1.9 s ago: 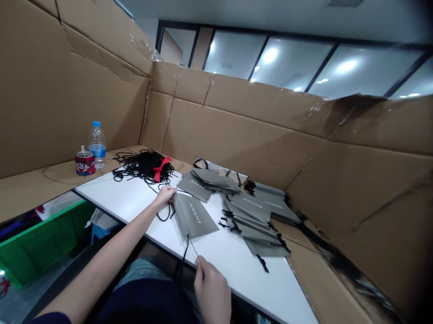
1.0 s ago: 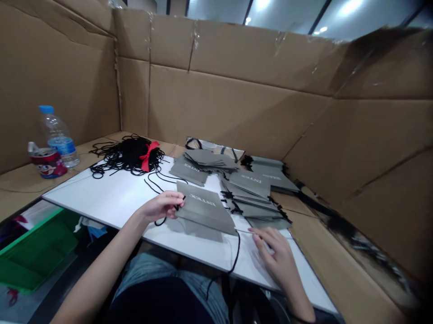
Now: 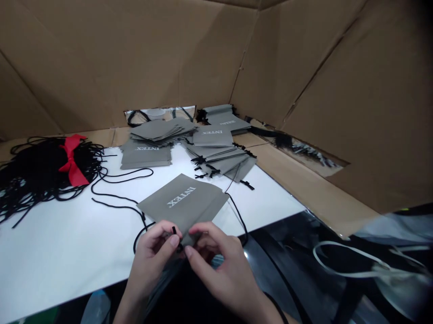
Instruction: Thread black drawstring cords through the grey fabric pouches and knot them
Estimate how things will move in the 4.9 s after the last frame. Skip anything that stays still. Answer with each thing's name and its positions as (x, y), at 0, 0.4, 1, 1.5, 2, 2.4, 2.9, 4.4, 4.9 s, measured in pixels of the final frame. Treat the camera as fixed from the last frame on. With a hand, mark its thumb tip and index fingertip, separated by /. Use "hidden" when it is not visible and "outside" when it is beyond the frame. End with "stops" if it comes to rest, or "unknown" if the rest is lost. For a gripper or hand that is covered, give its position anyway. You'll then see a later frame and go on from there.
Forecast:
grey fabric pouch: (184, 205) (180, 211) (191, 212) (185, 211) (175, 214) (179, 213) (162, 212) (144, 212) (148, 213)
black drawstring cord: (177, 239) (170, 244) (135, 241) (136, 247) (121, 224) (128, 222) (219, 205) (204, 221) (205, 218)
long threading needle with red tip: (233, 180) (238, 182) (250, 177) (235, 174) (232, 167) (234, 165) (237, 164) (226, 168) (219, 174)
left hand: (179, 234)/(178, 240) (175, 240)/(171, 240) (182, 236)/(181, 241) (181, 236)/(184, 240) (175, 235)/(174, 238) (173, 230)/(176, 231) (145, 228)/(149, 230) (128, 233)/(133, 231) (129, 233)/(135, 233)
right hand: (186, 253)/(185, 239) (232, 186)/(243, 198) (243, 176)/(243, 183) (234, 156)/(234, 165) (235, 146)/(230, 147) (240, 147)/(233, 147) (247, 147)/(241, 146) (225, 155)/(222, 156) (197, 177)/(203, 184)

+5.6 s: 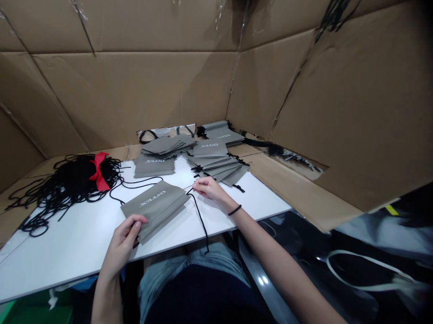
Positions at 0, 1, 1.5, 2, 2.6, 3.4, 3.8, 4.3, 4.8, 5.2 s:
grey fabric pouch: (156, 208) (155, 200) (156, 197) (154, 184) (144, 225) (139, 219) stops
black drawstring cord: (198, 212) (141, 233) (135, 219) (60, 214) (98, 207) (185, 214) (187, 212) (172, 219) (173, 220) (177, 229)
long threading needle with red tip: (220, 177) (220, 176) hidden hidden hidden (216, 178) (216, 179) (220, 184) stops
left hand: (143, 220)/(146, 223) (132, 214)/(138, 211) (124, 218)/(127, 205) (39, 236)/(23, 236) (76, 217)/(19, 221) (206, 253)/(219, 257) (207, 236)/(215, 242) (159, 215)/(157, 202) (162, 206)/(162, 200) (167, 219)/(167, 200)
right hand: (192, 185)/(198, 193) (188, 198)/(182, 199) (189, 190)/(184, 191) (197, 161)/(196, 165) (166, 192)/(167, 199) (186, 186)/(185, 189) (185, 186)/(183, 188) (187, 191)/(185, 194) (184, 197)/(182, 199) (184, 195)/(182, 197)

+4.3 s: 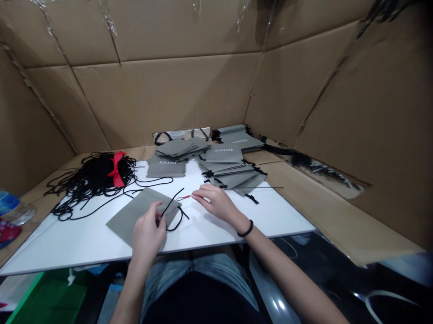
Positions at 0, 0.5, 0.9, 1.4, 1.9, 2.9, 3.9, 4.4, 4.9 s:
grey fabric pouch: (139, 219) (139, 219) (139, 219) (139, 219) (139, 219) (139, 219) (148, 225) (153, 234) (158, 218)
black drawstring cord: (179, 221) (179, 223) (182, 232) (182, 232) (183, 232) (182, 235) (179, 225) (186, 234) (190, 241)
long threading needle with red tip: (230, 192) (231, 195) (231, 194) (232, 196) (227, 196) (224, 205) (243, 209) (245, 213) (246, 214)
left hand: (165, 216)/(164, 203) (169, 207)/(170, 202) (171, 221)/(173, 202) (170, 211)/(165, 206) (170, 210)/(162, 209) (170, 211)/(168, 205) (170, 206)/(179, 196) (178, 212)/(180, 202) (175, 204)/(179, 205)
right hand: (194, 196)/(192, 198) (191, 201)/(189, 203) (191, 199)/(189, 201) (191, 200)/(189, 202) (186, 204)/(185, 206) (185, 209)/(183, 213) (199, 199)/(200, 203) (198, 211)/(195, 215) (199, 211)/(194, 214)

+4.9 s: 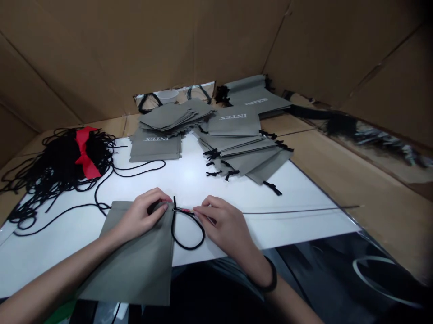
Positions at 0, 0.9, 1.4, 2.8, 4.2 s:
grey fabric pouch: (132, 254) (134, 248) (134, 247) (134, 247) (124, 272)
left hand: (166, 204)/(172, 204) (166, 203)/(170, 205) (165, 201)/(169, 204) (167, 203)/(171, 205) (168, 218)/(163, 216)
right hand: (199, 211)/(193, 215) (200, 211)/(192, 214) (200, 210)/(194, 216) (197, 209)/(190, 212) (196, 218)/(193, 227)

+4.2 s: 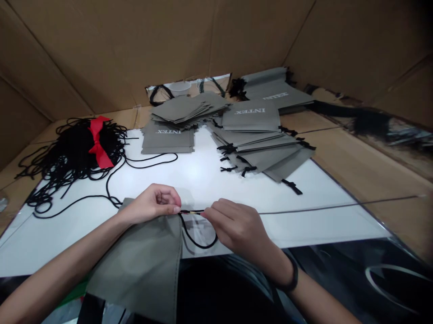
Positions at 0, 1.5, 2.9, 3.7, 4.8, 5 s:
grey fabric pouch: (141, 261) (150, 276) (186, 254) (186, 267) (182, 259) (185, 267)
black drawstring cord: (199, 241) (201, 221) (231, 200) (235, 200) (230, 208) (230, 211)
long threading needle with red tip: (288, 212) (249, 214) (231, 196) (231, 197) (233, 202) (234, 205)
left hand: (184, 211)/(177, 209) (174, 222)/(181, 212) (160, 207)/(150, 213) (157, 215)/(133, 217) (164, 222)/(151, 223) (166, 224)/(151, 225)
right hand: (213, 213)/(209, 221) (222, 215)/(227, 218) (235, 195)/(241, 200) (239, 196)/(244, 199) (242, 202)/(243, 204) (242, 205)/(246, 208)

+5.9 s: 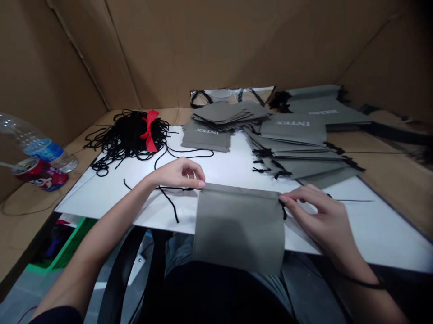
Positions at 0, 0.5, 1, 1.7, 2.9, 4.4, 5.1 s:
grey fabric pouch: (239, 228) (241, 219) (241, 213) (242, 213) (245, 203) (244, 220) (244, 212)
black drawstring cord: (282, 207) (201, 177) (203, 177) (205, 173) (208, 170) (198, 183) (201, 170)
long threading needle with red tip: (279, 193) (280, 190) (282, 189) (293, 188) (295, 186) (283, 194) (290, 184)
second black drawstring cord: (162, 157) (162, 157) (162, 157) (162, 157) (162, 157) (159, 153) (176, 169)
left hand: (207, 185)/(203, 186) (196, 179)/(201, 170) (204, 173)/(207, 156) (204, 164)/(207, 164) (208, 185)/(209, 179) (149, 133)/(142, 138) (187, 155)/(194, 142)
right hand: (283, 199)/(285, 205) (290, 194)/(290, 199) (296, 193)/(295, 198) (299, 192)/(300, 198) (307, 190)/(306, 195) (298, 197)/(299, 202) (302, 192)/(302, 198)

